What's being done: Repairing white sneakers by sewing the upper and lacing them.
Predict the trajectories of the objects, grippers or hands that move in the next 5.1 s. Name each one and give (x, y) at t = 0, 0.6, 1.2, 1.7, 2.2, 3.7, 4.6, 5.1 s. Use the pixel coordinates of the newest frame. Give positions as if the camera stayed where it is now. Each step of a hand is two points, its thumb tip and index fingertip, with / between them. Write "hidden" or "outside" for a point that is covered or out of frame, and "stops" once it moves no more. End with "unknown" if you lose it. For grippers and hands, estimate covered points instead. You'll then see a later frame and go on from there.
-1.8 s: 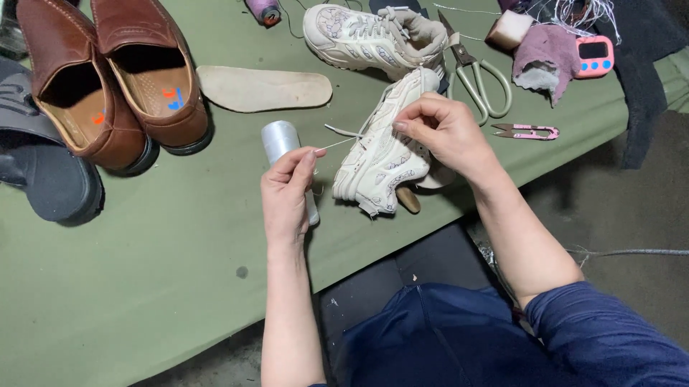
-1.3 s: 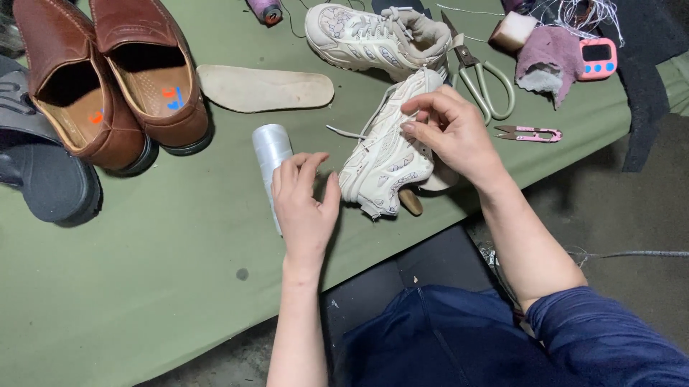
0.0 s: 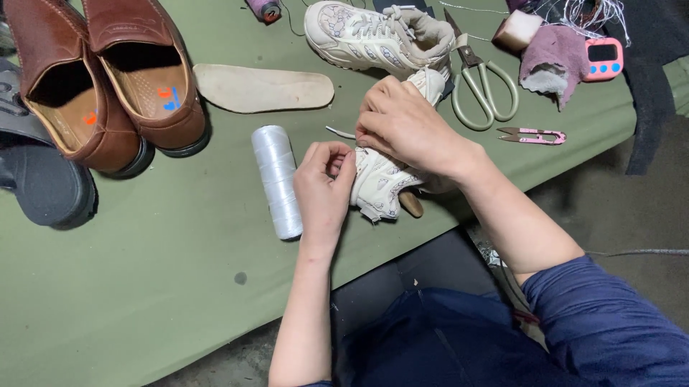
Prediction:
white thread strand: (354, 149) (358, 146) (358, 153) hidden hidden (327, 213) (327, 218) (324, 219)
left hand: (350, 156)/(350, 156) (351, 154)/(354, 141) (351, 156)/(350, 156) (347, 157)/(346, 161) (353, 158)/(354, 137) (354, 159)/(357, 144) (354, 176)/(355, 152) (350, 161)/(353, 151)
right hand: (357, 139)/(367, 135) (343, 125)/(332, 118) (434, 136)/(428, 128) (420, 210)/(418, 193) (425, 230)/(425, 207) (415, 216)/(416, 195) stops

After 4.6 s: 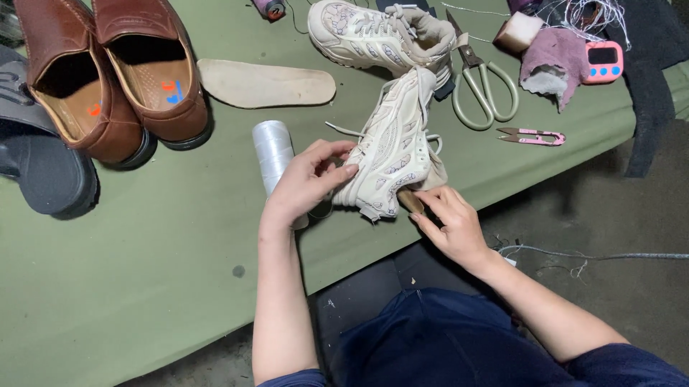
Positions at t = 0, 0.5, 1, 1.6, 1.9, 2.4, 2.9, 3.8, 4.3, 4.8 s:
white thread strand: (325, 213) (323, 213) (341, 141) (363, 167) (355, 154) (354, 156) (335, 163) (336, 168) stops
left hand: (353, 171)/(354, 148) (350, 156)/(353, 147) (335, 147)/(336, 146) (359, 173)/(359, 173) (348, 157)/(352, 157) (349, 155)/(350, 156) (342, 156)/(342, 160) (340, 157)/(338, 160) (343, 158)/(341, 162) (345, 160)/(345, 164)
right hand: (413, 212)/(414, 194) (412, 212)/(414, 193) (411, 210)/(413, 194) (369, 159)/(372, 160) (425, 147)/(427, 138) (401, 203)/(405, 188) (399, 202)/(405, 173) (396, 197)/(409, 194) (395, 201)/(413, 194) (400, 202)/(415, 196)

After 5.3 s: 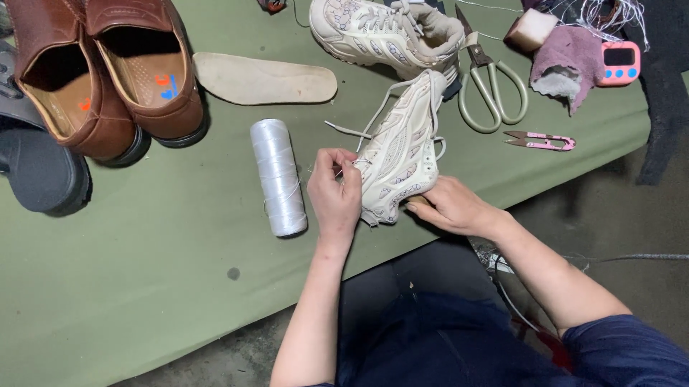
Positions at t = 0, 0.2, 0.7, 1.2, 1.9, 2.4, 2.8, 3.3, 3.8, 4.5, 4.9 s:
white sneaker: (401, 147) (401, 147) (399, 148) (401, 146) (395, 140) (405, 142) (407, 146) (412, 151) (418, 142) (433, 140) (437, 151)
wooden-handled awl: (418, 202) (419, 203) (424, 199) (419, 201) (414, 198) (426, 199) (443, 204) (446, 216) (428, 200) (436, 204) (435, 215)
white thread strand: (342, 170) (342, 173) (353, 165) (356, 164) (352, 153) (311, 190) stops
left hand: (346, 162)/(345, 167) (347, 165)/(346, 170) (344, 163)/(345, 168) (345, 164)/(345, 170) (339, 151)/(337, 155) (365, 185)/(357, 187) (360, 181)/(356, 181) (364, 173)/(358, 177) (395, 179)/(359, 151) (387, 164)/(362, 143) (383, 165)/(362, 150)
right hand: (413, 205)/(409, 195) (412, 208)/(413, 204) (402, 198)/(401, 191) (405, 203)/(422, 206) (401, 198)/(420, 204) (403, 201)/(428, 201) (423, 207)/(442, 198) (420, 213)/(422, 217) (413, 198)/(428, 189) (420, 194)/(422, 199) (419, 208)/(404, 183)

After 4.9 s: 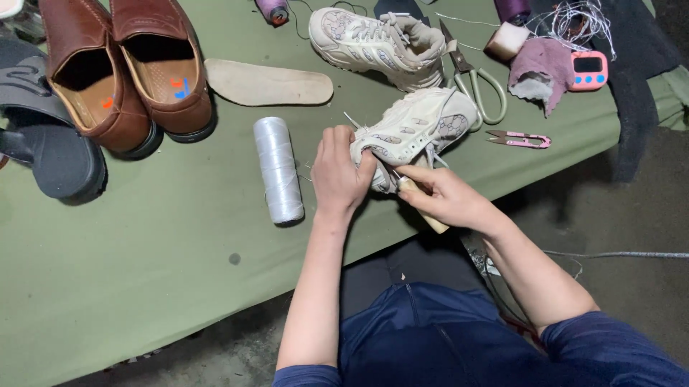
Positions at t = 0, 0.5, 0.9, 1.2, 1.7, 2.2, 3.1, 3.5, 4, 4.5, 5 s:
white sneaker: (409, 131) (396, 125) (400, 126) (399, 148) (406, 153) (406, 152) (404, 153) (405, 156) (401, 160) (391, 163) (388, 156)
wooden-handled awl: (418, 200) (408, 145) (388, 133) (403, 141) (413, 157) (417, 156) (409, 161) (416, 158) (479, 132) (440, 166) (437, 167)
left hand: (371, 156)/(352, 143) (356, 150)/(338, 142) (355, 157)/(348, 158) (352, 165)/(343, 163) (345, 160)/(347, 155) (349, 163)/(350, 159) (348, 160)/(349, 155) (347, 160)/(348, 156) (376, 173)/(355, 167) (391, 222)/(397, 196) (345, 186)/(327, 150)
right hand: (405, 196)/(391, 174) (461, 156)/(385, 136) (371, 139)/(375, 131) (378, 145)/(395, 141) (384, 153)/(388, 153) (386, 152)/(390, 151) (386, 166)/(393, 160) (390, 159)/(397, 155) (476, 125)/(471, 118) (416, 180)/(419, 147) (410, 184)/(414, 160)

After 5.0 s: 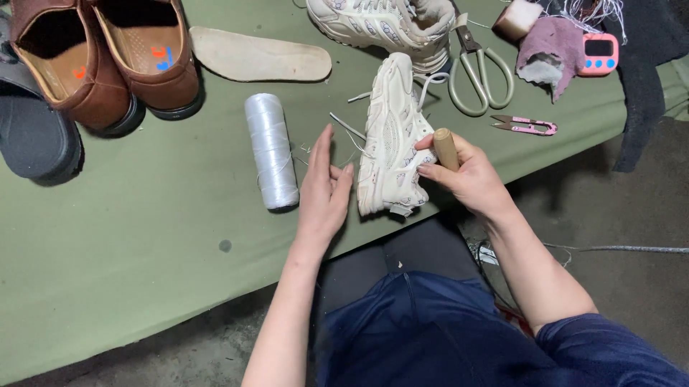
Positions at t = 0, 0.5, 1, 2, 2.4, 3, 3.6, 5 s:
white sneaker: (392, 138) (394, 137) (391, 136) (361, 128) (337, 125) (340, 125) (339, 129) (330, 139)
wooden-handled awl: (446, 151) (448, 150) (443, 152) (406, 133) (416, 121) (417, 125) (419, 110) (419, 110)
beige insole: (261, 56) (261, 56) (261, 56) (261, 56) (261, 56) (261, 56) (261, 56) outside
white thread strand: (350, 159) (335, 172) (352, 176) (231, 211) (225, 210) stops
left hand: (346, 170)/(327, 129) (318, 160)/(329, 158) (355, 177)/(357, 173) (181, 203)/(190, 216) (330, 182)/(306, 149) (368, 204)/(349, 179) (354, 181)/(346, 170) (303, 120)/(295, 104)
right hand: (415, 168)/(419, 143) (416, 168)/(420, 143) (412, 169)/(416, 146) (378, 144)/(384, 112) (408, 136)/(409, 97) (416, 132)/(405, 119) (340, 100)/(343, 105) outside

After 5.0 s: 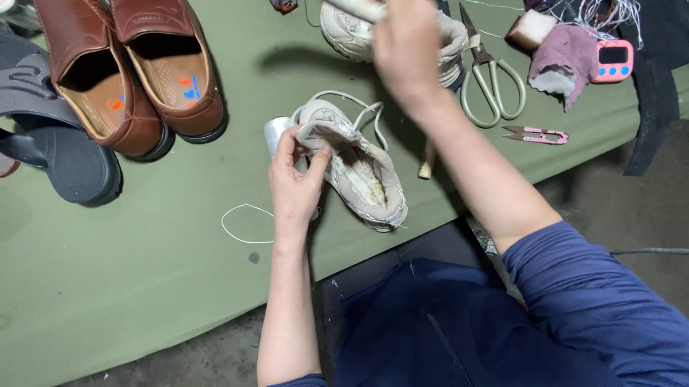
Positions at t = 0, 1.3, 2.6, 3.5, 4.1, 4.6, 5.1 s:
white sneaker: (350, 164) (367, 169) (361, 168) (364, 169) (364, 169) (369, 144) (392, 139)
beige insole: (361, 9) (401, 198) (372, 174) (379, 182) (375, 179) hidden hidden
left hand: (325, 149)/(317, 134) (343, 133)/(340, 145) (331, 127)/(331, 129) (335, 118)/(336, 131) (338, 113)/(339, 124) (348, 191)/(337, 165) (318, 181)/(330, 160)
right hand: (388, 21)/(385, 13) (431, 199)/(404, 169) (390, 197)/(387, 192) (409, 234)/(409, 214) (400, 220)/(400, 211) (369, 217)/(367, 194) (374, 174)/(324, 151)

